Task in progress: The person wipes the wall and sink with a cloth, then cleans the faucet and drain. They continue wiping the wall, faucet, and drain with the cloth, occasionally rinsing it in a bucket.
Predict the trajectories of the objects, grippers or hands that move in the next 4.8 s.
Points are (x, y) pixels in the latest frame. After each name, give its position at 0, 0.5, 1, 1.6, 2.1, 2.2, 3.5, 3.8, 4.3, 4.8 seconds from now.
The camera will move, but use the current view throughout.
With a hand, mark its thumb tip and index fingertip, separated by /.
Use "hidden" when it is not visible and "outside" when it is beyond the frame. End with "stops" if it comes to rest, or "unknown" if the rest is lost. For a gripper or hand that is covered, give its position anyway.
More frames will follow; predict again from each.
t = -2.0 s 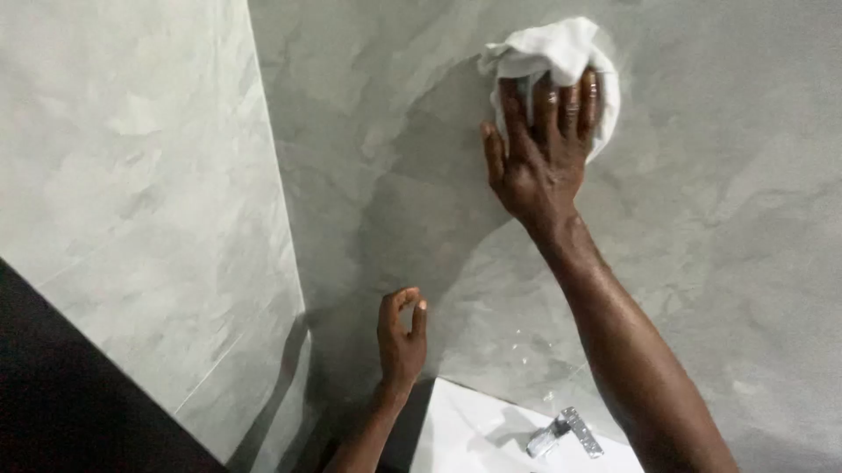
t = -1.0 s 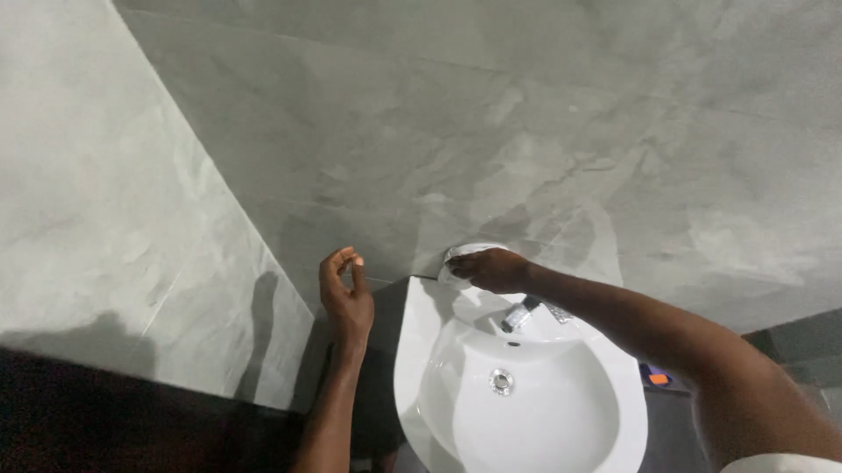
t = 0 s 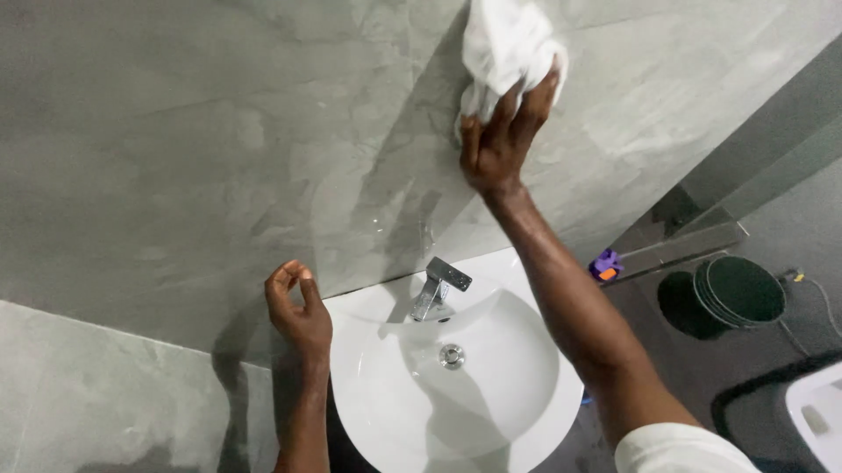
white cloth: (510, 55) (486, 221) (456, 229) (466, 265) (405, 265) (404, 262) (400, 277) (439, 289) (482, 271) (438, 318)
left hand: (306, 272)/(294, 265) (324, 264)/(315, 257) (349, 275)/(340, 267) (401, 315)/(392, 310) (380, 309)/(369, 303) (367, 306)/(356, 300) (387, 304)/(384, 301) (388, 308)/(385, 305) (409, 307)/(405, 303) (401, 303)/(397, 298)
right hand: (473, 116)/(521, 77) (486, 209)/(493, 226) (469, 216)/(454, 221) (449, 278)/(465, 258) (407, 282)/(416, 257) (394, 281)/(411, 257) (404, 308)/(398, 282) (443, 303)/(431, 288) (480, 282)/(496, 262) (428, 329)/(449, 306)

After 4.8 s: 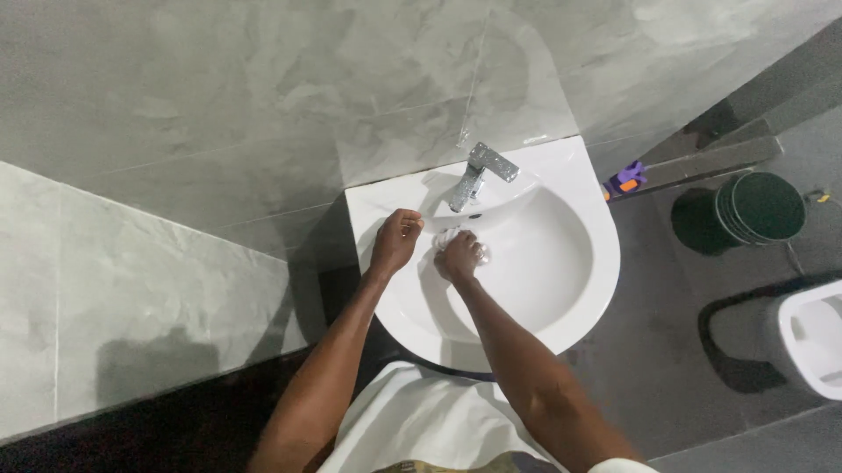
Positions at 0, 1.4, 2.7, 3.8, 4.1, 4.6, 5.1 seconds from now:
white cloth: (451, 242) (457, 279) (461, 260) (471, 238) (466, 240) (462, 252) (461, 261)
left hand: (422, 223)/(417, 217) (400, 220)/(399, 218) (451, 245)/(469, 254) (475, 281)/(466, 279) (480, 273)/(468, 276) (474, 275)/(471, 287) (455, 246)/(447, 245)
right hand: (440, 252)/(465, 232) (449, 279)/(465, 264) (458, 251)/(468, 249) (452, 226)/(459, 247) (465, 214)/(464, 247) (468, 231)/(465, 249) (488, 243)/(475, 237)

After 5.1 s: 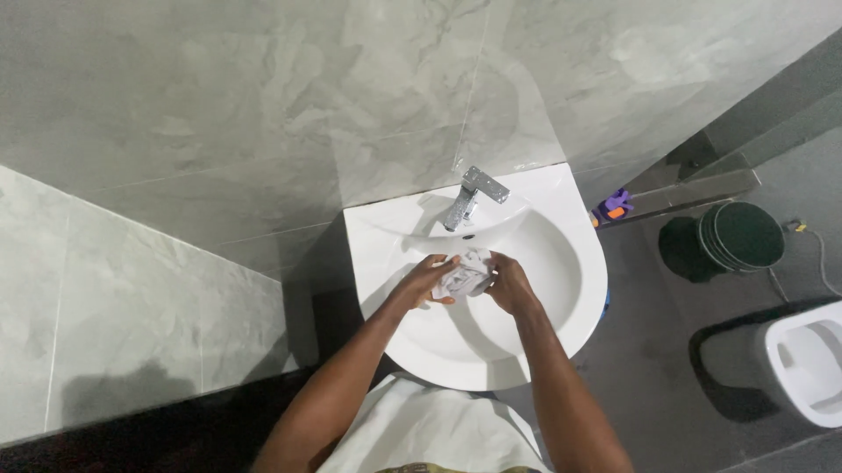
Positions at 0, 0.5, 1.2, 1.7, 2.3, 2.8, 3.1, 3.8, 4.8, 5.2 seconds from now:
white cloth: (464, 275) (474, 279) (481, 272) (483, 275) (466, 283) (484, 279) (494, 268) (460, 176) (500, 277) (493, 276)
chrome faucet lever: (485, 184) (485, 184) (485, 184) (485, 184) (485, 184) (485, 184) (485, 184) hidden (481, 194) (467, 193)
left hand: (458, 259)/(450, 260) (463, 262)/(470, 265) (465, 247)/(482, 260) (458, 258)/(460, 269) (469, 282)/(462, 274) (474, 258)/(469, 271) (483, 249)/(461, 251) (491, 213)/(449, 180) (496, 198)/(447, 176) (473, 213)/(449, 162)
right hand: (491, 258)/(478, 252) (494, 259)/(482, 256) (510, 254)/(492, 249) (500, 268)/(491, 262) (493, 269)/(502, 258) (476, 277)/(468, 273) (491, 265)/(488, 251) (466, 184)/(466, 159) (492, 270)/(494, 260) (493, 272)/(491, 248)

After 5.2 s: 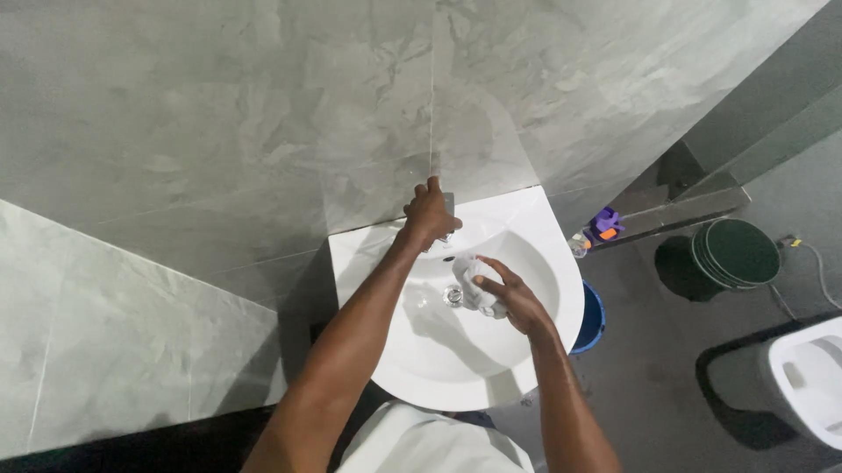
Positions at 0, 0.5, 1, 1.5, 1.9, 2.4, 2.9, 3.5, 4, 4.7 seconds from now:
white cloth: (479, 285) (486, 240) (433, 192) (452, 255) (458, 229) (441, 241) (459, 216) (434, 247) (447, 243) (459, 216)
left hand: (458, 226)/(433, 178) (451, 232)/(427, 191) (417, 227)/(419, 201) (416, 221)/(423, 206) (421, 209)/(423, 212) (430, 215)/(423, 211) (443, 228)/(429, 201) (442, 226)/(427, 200) (444, 224)/(426, 201) (439, 238)/(425, 202)
right hand: (476, 281)/(477, 259) (495, 225)/(485, 216) (428, 217)/(429, 198) (447, 245)/(450, 235) (443, 221)/(467, 218) (423, 243)/(448, 242) (459, 220)/(466, 211) (443, 236)/(434, 231) (459, 227)/(455, 222) (462, 217)/(465, 205)

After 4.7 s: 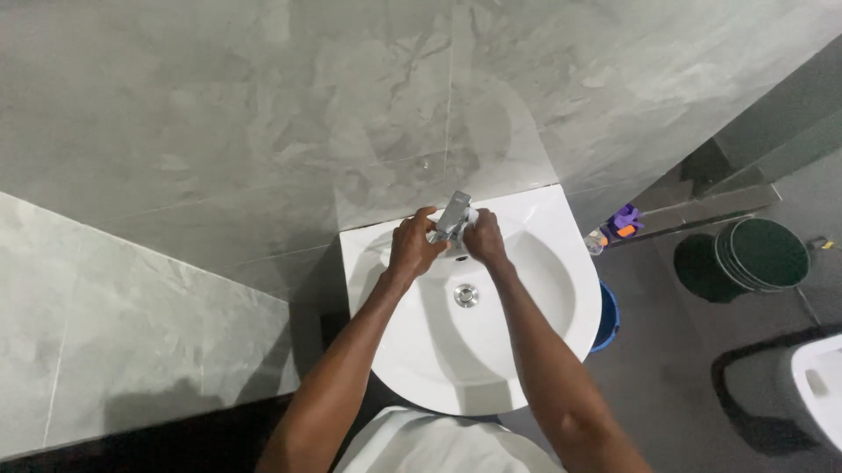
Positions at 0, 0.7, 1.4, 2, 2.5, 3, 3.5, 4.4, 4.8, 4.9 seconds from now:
white cloth: (468, 221) (439, 243) (405, 225) (383, 328) (389, 256) (401, 361) (435, 336) (515, 373) (565, 303) (578, 287)
left hand: (448, 246)/(434, 209) (427, 232)/(412, 222) (367, 239)/(360, 234) (378, 245)/(374, 239) (376, 236)/(372, 229) (382, 257)/(377, 253) (398, 260)/(391, 253) (463, 272)/(456, 262) (468, 273)/(461, 263) (469, 273)/(463, 264)
right hand: (471, 221)/(475, 209) (437, 264)/(436, 234) (389, 249)/(407, 219) (396, 351)/(373, 333) (384, 277)/(385, 249) (408, 386)/(403, 375) (447, 353)/(424, 311) (527, 379)/(513, 366) (569, 303)/(556, 291) (570, 306)/(563, 290)

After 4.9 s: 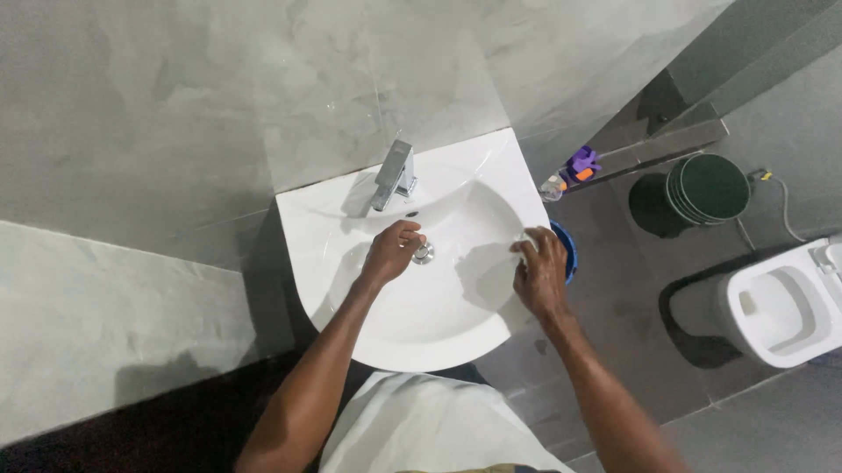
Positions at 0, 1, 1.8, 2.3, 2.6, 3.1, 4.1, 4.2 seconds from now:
white cloth: (530, 246) (497, 160) (452, 196) (483, 197) (465, 226) (484, 203) (412, 247) (432, 230)
left hand: (422, 239)/(416, 230) (418, 252)/(413, 244) (408, 243)/(404, 234) (406, 245)/(402, 237) (399, 247)/(394, 239) (391, 250)/(385, 242) (369, 230)/(368, 225) (369, 230)/(368, 224)
right hand: (523, 265)/(515, 250) (467, 164)/(512, 150) (458, 210)/(457, 186) (472, 230)/(475, 197) (457, 248)/(456, 222) (471, 211)/(481, 204) (420, 253)/(430, 232) (437, 238)/(446, 220)

